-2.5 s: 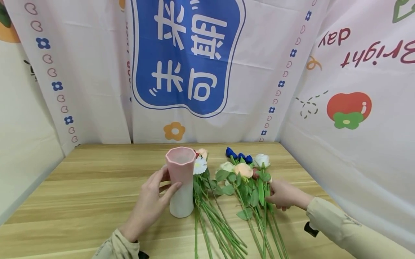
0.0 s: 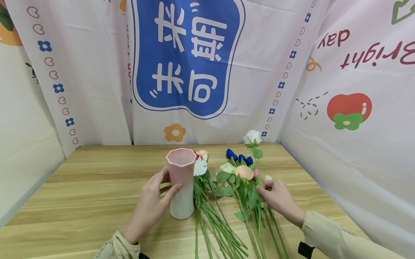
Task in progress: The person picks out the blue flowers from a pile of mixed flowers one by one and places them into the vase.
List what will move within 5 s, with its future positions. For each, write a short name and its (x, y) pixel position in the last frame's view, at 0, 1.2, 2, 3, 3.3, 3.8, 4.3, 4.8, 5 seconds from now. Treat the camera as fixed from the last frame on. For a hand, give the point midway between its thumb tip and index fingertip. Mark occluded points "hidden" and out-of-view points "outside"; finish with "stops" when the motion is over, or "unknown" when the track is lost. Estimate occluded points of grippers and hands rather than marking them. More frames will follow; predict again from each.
white rose: (258, 180) (211, 186) stops
right hand: (253, 192) (214, 207) (213, 203) (248, 208) (249, 217) (253, 231) (253, 236) stops

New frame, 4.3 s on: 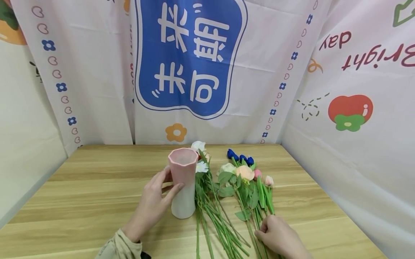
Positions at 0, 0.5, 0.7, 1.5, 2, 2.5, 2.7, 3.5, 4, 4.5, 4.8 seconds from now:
peach rose: (256, 209) (256, 209) (256, 209) (256, 205) (257, 196) (251, 191) (246, 189) (209, 178) (206, 184) stops
right hand: (254, 236) (257, 235) (257, 235) (255, 225) (253, 217) (246, 213) (242, 211) (212, 195) (206, 205) (205, 205) (209, 199)

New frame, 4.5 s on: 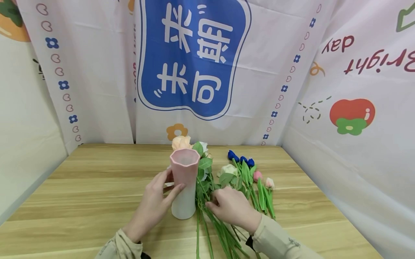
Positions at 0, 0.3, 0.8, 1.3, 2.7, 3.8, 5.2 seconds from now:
cream rose: (236, 185) (236, 185) (236, 185) (236, 185) (245, 200) (232, 175) (205, 189)
right hand: (206, 206) (211, 200) (227, 191) (237, 197) (246, 208) (226, 182) (211, 192)

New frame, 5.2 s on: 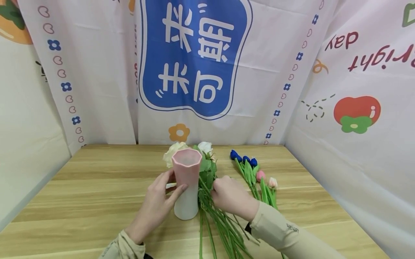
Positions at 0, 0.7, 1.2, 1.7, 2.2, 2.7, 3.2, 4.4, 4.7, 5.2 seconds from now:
white rose: (214, 177) (214, 177) (214, 177) (214, 177) (214, 177) (214, 177) (214, 177) (225, 197) stops
pale peach tulip: (276, 205) (276, 205) (276, 205) (278, 214) (287, 202) (240, 189) (231, 193) (232, 198) stops
right hand: (213, 192) (250, 186) (273, 209) (278, 219) (277, 197) (235, 187) (224, 185) (225, 186) (224, 186) (244, 185)

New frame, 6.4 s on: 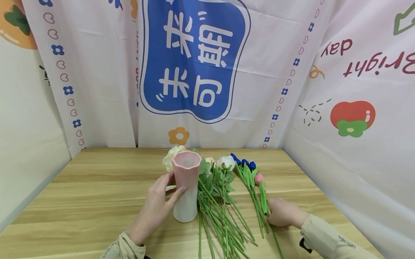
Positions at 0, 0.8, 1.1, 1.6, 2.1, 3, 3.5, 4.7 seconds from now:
pink tulip: (266, 209) (269, 209) (269, 199) (236, 190) (220, 189) stops
right hand: (267, 220) (265, 215) (266, 204) (232, 191) (216, 189) (231, 185) (250, 185) (252, 191)

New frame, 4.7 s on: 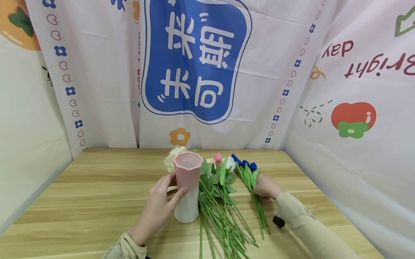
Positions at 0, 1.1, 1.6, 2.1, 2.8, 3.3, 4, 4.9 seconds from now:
blue tulip: (254, 190) (254, 181) (247, 172) (246, 171) (242, 175) (234, 180) (236, 166) (265, 152)
left hand: (180, 180) (180, 180) (180, 180) (171, 175) (218, 206) (220, 209) (211, 192) (215, 163)
right hand: (253, 191) (249, 185) (238, 185) (230, 186) (222, 192) (219, 196) (213, 206) (210, 215)

